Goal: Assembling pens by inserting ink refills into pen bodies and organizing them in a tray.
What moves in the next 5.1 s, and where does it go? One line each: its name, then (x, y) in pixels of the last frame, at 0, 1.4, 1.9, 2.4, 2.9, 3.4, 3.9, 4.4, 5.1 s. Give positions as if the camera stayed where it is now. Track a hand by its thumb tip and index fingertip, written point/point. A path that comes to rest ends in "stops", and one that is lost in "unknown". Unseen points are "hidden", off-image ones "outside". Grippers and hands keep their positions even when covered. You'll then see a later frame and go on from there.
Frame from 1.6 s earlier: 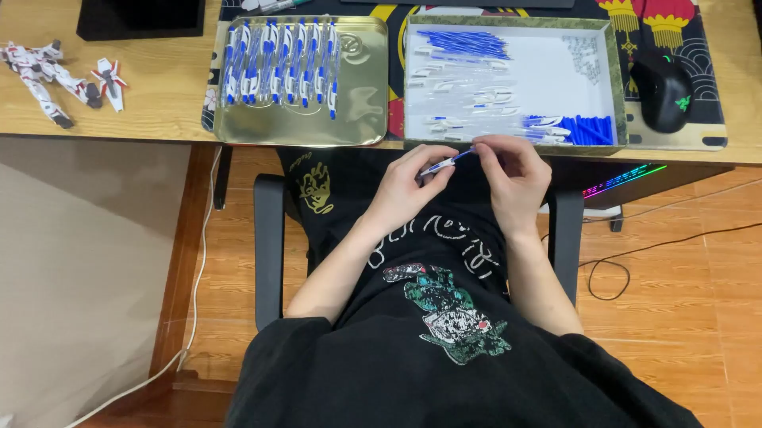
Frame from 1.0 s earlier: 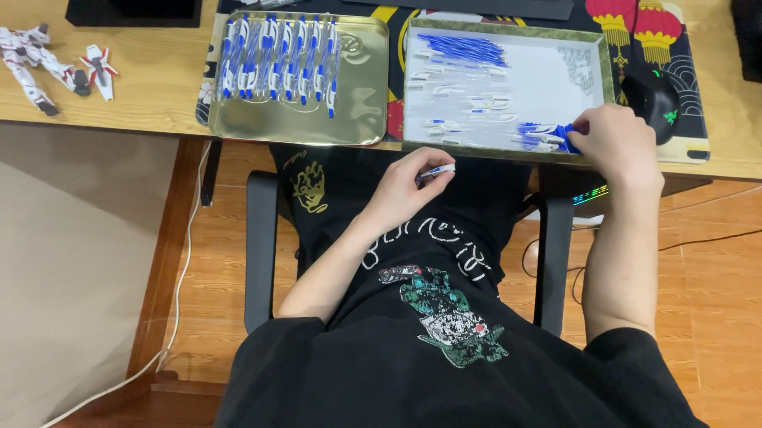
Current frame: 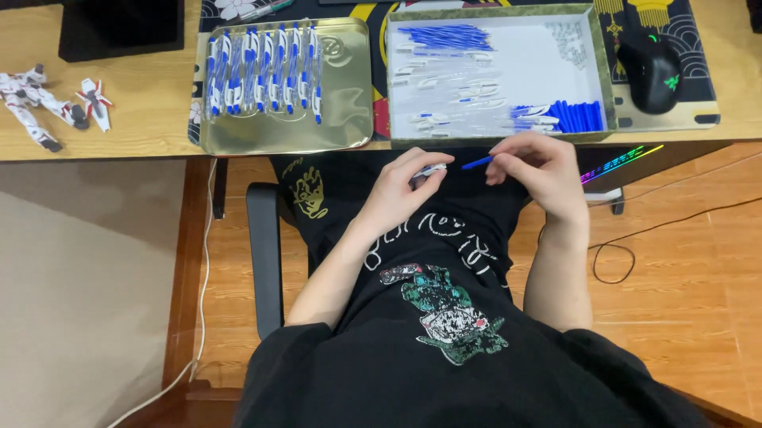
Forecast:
clear pen body with white clip: (425, 174) (421, 173) (425, 177) (438, 166) (447, 177) (442, 182) (439, 163) (439, 165) (424, 153)
blue pen plunger: (477, 163) (456, 161) (450, 171) (465, 162) (472, 174) (462, 183) (464, 157) (464, 163) (449, 147)
left hand: (443, 172)/(452, 160) (441, 170)/(445, 161) (445, 177)/(449, 167) (436, 169)/(443, 158) (443, 176)/(448, 169) (439, 180)/(444, 174) (437, 171)/(445, 156) (434, 168)/(440, 159) (420, 159)/(427, 145)
right hand: (493, 157)/(493, 150) (469, 161)/(463, 152) (458, 173)/(448, 165) (471, 162)/(466, 159) (472, 175)/(467, 169) (467, 183)/(455, 178) (477, 155)/(450, 145) (469, 155)/(442, 154) (492, 159)/(458, 142)

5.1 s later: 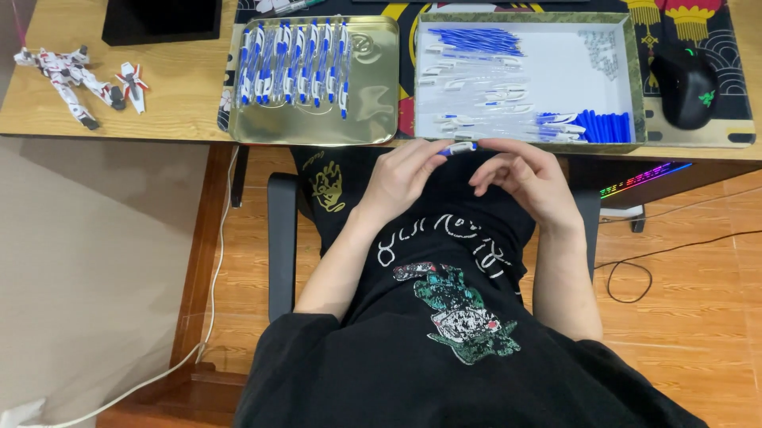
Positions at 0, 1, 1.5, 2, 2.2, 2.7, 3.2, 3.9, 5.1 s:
clear pen body with white clip: (449, 151) (379, 65) (359, 69) (355, 61) stops
left hand: (444, 156)/(452, 143) (376, 85)/(378, 78) (360, 64)/(358, 64) (353, 53)/(357, 50) (353, 48)/(355, 42) (349, 58)/(344, 51) (352, 52)/(348, 43) (350, 51)/(342, 33) (356, 55)/(357, 45)
right hand: (517, 160)/(482, 141) (517, 156)/(495, 152) (514, 156)/(493, 153) (514, 156)/(493, 153) (513, 156)/(493, 153) (510, 158)/(490, 153) (508, 157)/(488, 153) (505, 157)/(486, 154) (566, 91)/(549, 85)

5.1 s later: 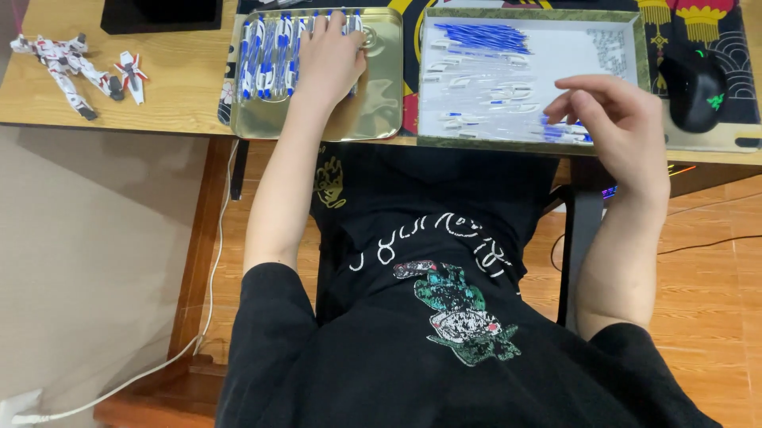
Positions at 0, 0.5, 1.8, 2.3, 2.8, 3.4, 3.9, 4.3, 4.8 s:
clear pen body with white clip: hidden (500, 97) (475, 113) (499, 182) (498, 183) (496, 180) (495, 182) (495, 183) (480, 171)
small metal spring: hidden hidden hidden hidden hidden hidden hidden (578, 51) (533, 105)
left hand: (359, 49)/(360, 40) (365, 48)/(369, 22) (467, 124)/(479, 94) (492, 189)/(506, 170) (490, 190)/(505, 172) (489, 189)/(502, 173) (488, 191)/(501, 173) (487, 191)/(500, 174) (479, 178)/(487, 166)
right hand: (573, 92)/(556, 86) (509, 99)/(507, 97) outside/(644, 5) (598, 40)/(600, 43) (587, 48)/(588, 45) (597, 32)/(592, 37) (574, 51)/(567, 51) (592, 49)/(580, 55) (538, 112)/(532, 111)

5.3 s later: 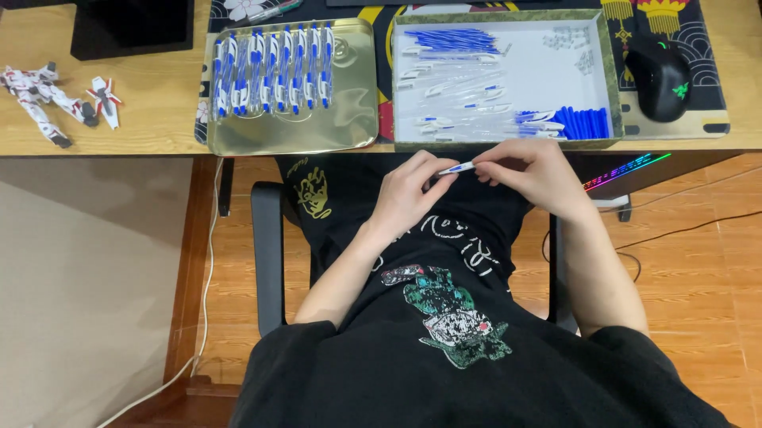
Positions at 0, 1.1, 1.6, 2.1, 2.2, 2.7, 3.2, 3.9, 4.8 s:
clear pen body with white clip: (450, 170) (442, 166) (446, 165) (446, 167) (447, 167) (445, 167) (437, 160) stops
thin blue ink refill: hidden hidden hidden hidden hidden (449, 40) (486, 47) (491, 115) hidden
left hand: (454, 177)/(457, 162) (445, 173)/(451, 158) (447, 173)/(450, 160) (448, 174)/(451, 161) (447, 175)/(452, 162) (446, 174)/(451, 161) (438, 168)/(450, 143) stops
right hand: (479, 167)/(471, 161) (467, 161)/(460, 156) (457, 56)/(458, 60) (462, 41)/(468, 43) (455, 39)/(466, 44) (463, 43)/(465, 38) (484, 45)/(493, 36) (491, 108)/(520, 75) (663, 48)/(651, 42)

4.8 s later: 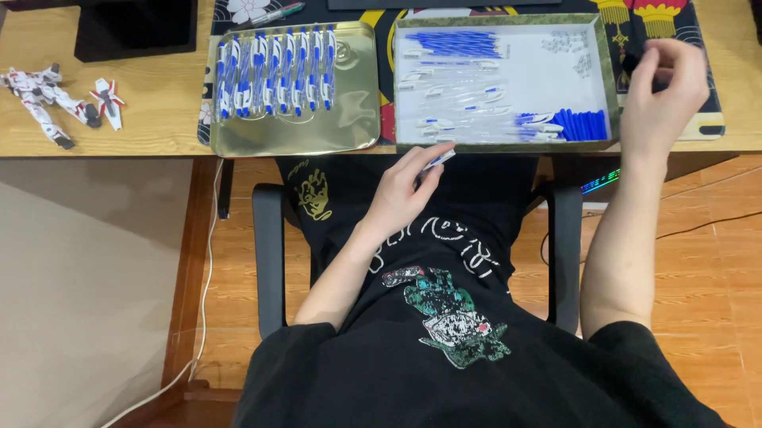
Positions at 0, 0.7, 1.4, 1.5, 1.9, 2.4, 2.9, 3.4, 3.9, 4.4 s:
black computer mouse: (651, 74) (674, 74) (678, 67) (677, 68) (682, 68) (679, 80) stops
right hand: (657, 52)/(646, 45) (662, 75)/(684, 56) (665, 70)/(687, 47) (664, 70)/(685, 47) (684, 60)/(704, 40) (560, 119)/(562, 118) (562, 113)/(570, 119) (532, 119)/(537, 107) (539, 123)/(536, 121) (524, 118)/(520, 119)

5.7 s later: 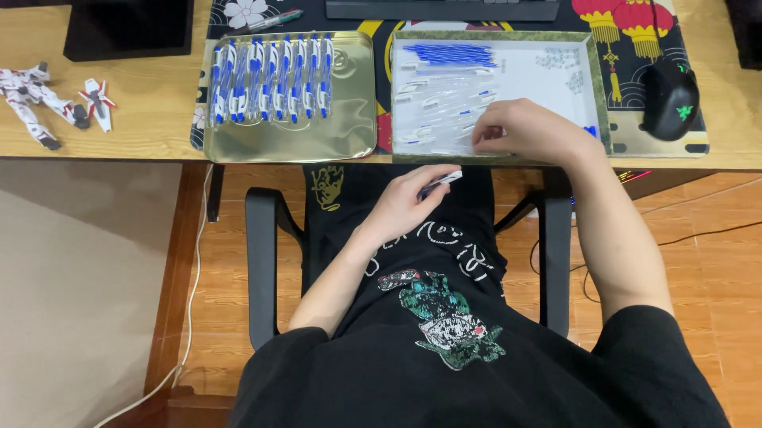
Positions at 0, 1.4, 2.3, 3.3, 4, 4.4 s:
clear pen body with white clip: (439, 181) (440, 183) (425, 183) (401, 161) (431, 182) (432, 191)
blue pen plunger: hidden hidden hidden (565, 136) (544, 136) (470, 178)
left hand: (444, 185)/(458, 165) (447, 186)/(460, 167) (437, 175)/(442, 156) (393, 149)/(389, 129) (442, 183)/(454, 166) (452, 187)/(461, 174)
right hand: (473, 152)/(474, 146) (488, 147)/(487, 139) (529, 93)/(524, 95) (564, 126)/(569, 136) (550, 135)/(557, 129) (479, 172)/(485, 167)

